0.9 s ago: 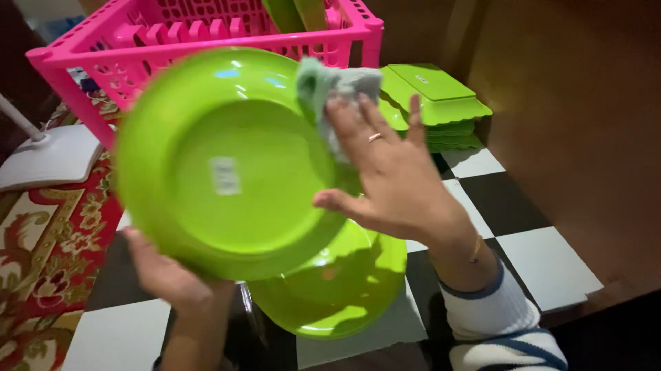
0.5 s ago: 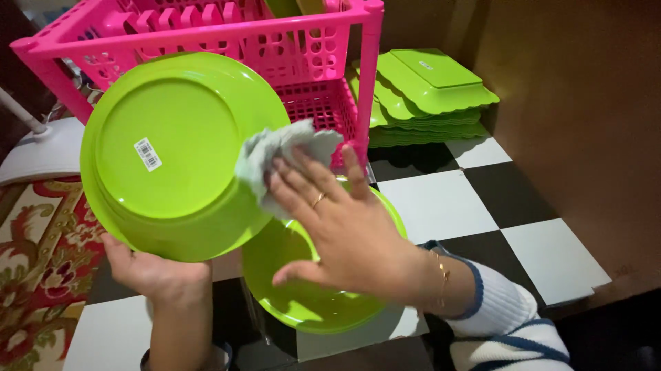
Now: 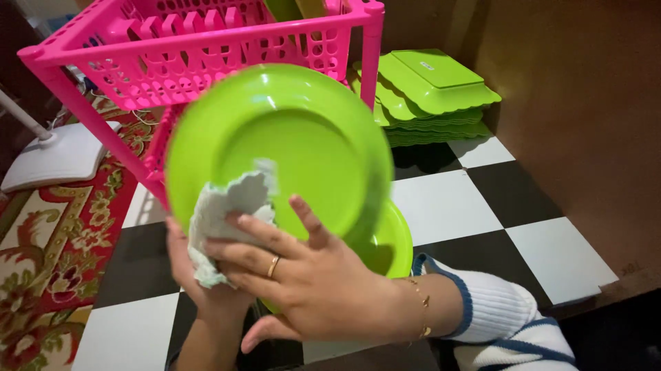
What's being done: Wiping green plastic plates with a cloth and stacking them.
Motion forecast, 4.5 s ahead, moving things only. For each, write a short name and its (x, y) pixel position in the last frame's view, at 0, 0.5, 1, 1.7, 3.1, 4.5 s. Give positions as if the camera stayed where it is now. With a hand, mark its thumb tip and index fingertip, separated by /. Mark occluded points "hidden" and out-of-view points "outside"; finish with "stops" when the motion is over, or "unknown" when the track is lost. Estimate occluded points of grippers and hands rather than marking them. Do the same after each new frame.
round green plastic plate: (279, 177) (226, 162) (312, 208) (315, 249) (301, 166) (294, 203)
pale mint cloth: (229, 218) (250, 194) (258, 193) (300, 154) (421, 110) (322, 189)
left hand: (167, 224)/(215, 190) (113, 216)/(153, 167) (180, 215)/(211, 188) (186, 220)/(260, 201) (153, 275)/(124, 205) (210, 231)/(237, 202)
right hand: (243, 349)/(226, 262) (264, 296)/(251, 213) (271, 313)/(244, 231) (294, 250)/(275, 173) (381, 135)/(390, 90) (340, 198)/(329, 175)

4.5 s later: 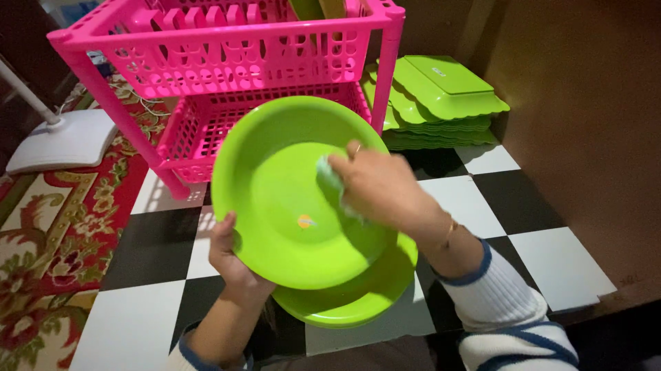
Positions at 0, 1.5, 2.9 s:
pale mint cloth: (335, 181) (336, 146) (329, 98)
left hand: (226, 214)/(252, 188) (231, 223)/(253, 194) (230, 222)/(262, 198)
right hand: (351, 190)/(341, 168) (313, 200)/(330, 147) (339, 122)/(345, 90)

